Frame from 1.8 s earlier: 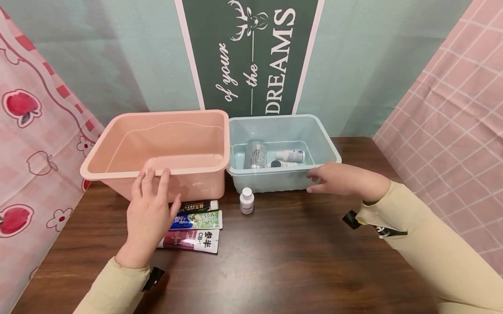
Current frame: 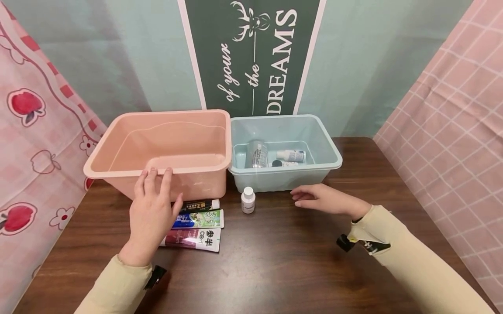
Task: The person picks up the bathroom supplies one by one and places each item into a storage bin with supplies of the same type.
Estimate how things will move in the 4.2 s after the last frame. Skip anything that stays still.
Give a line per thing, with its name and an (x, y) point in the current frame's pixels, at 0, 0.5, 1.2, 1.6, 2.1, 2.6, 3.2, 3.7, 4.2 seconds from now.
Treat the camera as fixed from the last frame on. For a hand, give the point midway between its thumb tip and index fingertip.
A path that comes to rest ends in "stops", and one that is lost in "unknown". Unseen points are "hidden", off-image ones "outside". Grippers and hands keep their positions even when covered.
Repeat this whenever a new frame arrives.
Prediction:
right hand: (299, 202) (295, 200) (291, 199) (288, 199) (282, 198) (274, 197) (263, 199) (255, 199) (250, 202)

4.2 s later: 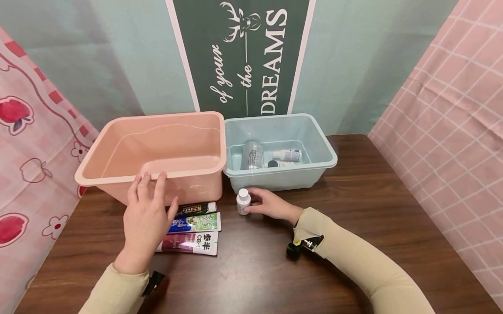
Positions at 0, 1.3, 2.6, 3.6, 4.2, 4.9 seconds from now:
small white bottle: (244, 202) (245, 206) (265, 204) (280, 201) (289, 199) (289, 198)
right hand: (247, 204) (249, 209) (271, 206) (287, 202) (297, 201) (296, 200)

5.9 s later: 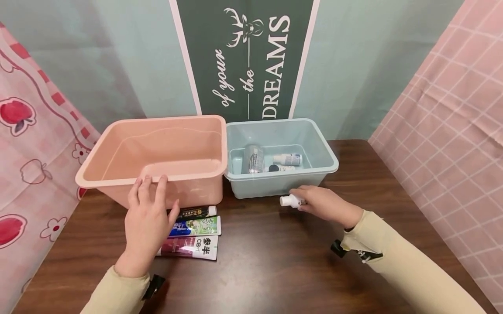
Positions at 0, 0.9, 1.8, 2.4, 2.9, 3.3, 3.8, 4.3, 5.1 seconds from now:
small white bottle: (294, 201) (293, 199) (297, 192) (302, 191) (303, 188) (304, 187) (306, 185) (307, 183) (308, 177)
right hand: (300, 204) (300, 201) (305, 195) (311, 193) (313, 193) (314, 191) (315, 188) (317, 183) (318, 178)

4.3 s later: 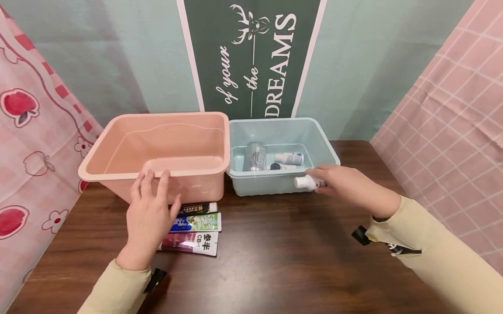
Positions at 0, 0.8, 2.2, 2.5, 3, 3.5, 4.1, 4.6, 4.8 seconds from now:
small white bottle: (309, 182) (310, 177) (317, 170) (316, 165) (314, 159) (311, 156) (307, 153) (301, 150) (298, 149)
right hand: (319, 183) (320, 178) (328, 173) (326, 169) (323, 162) (321, 157) (315, 154) (309, 150) (306, 149)

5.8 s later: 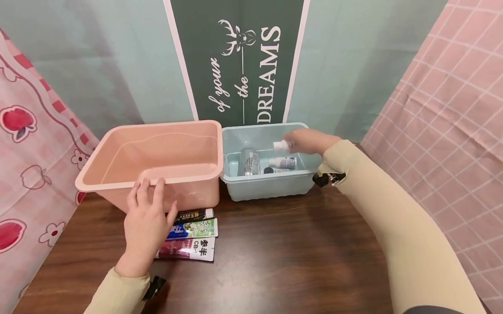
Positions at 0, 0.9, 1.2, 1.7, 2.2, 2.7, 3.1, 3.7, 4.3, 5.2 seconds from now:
small white bottle: (284, 145) (281, 139) (281, 137) (282, 135) (278, 157) stops
right hand: (293, 148) (289, 142) (289, 139) (291, 135) (295, 127) (296, 134) (297, 142) (296, 152) (297, 166) (295, 182)

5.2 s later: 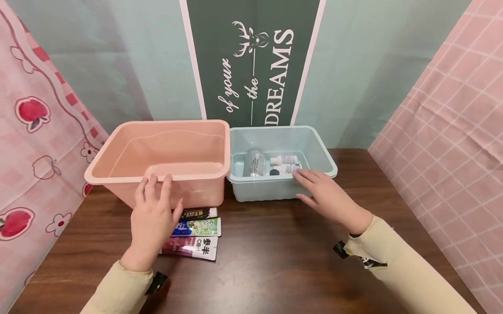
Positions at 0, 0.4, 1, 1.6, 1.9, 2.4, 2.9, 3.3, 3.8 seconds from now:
magenta and white toothpaste tube: (186, 247) (186, 247) (186, 247) (186, 247) (186, 247) (185, 246) (186, 243) (184, 245) (174, 235)
left hand: (177, 189) (176, 193) (178, 209) (183, 251) (181, 257) (185, 253) (181, 246) (179, 245) (167, 237)

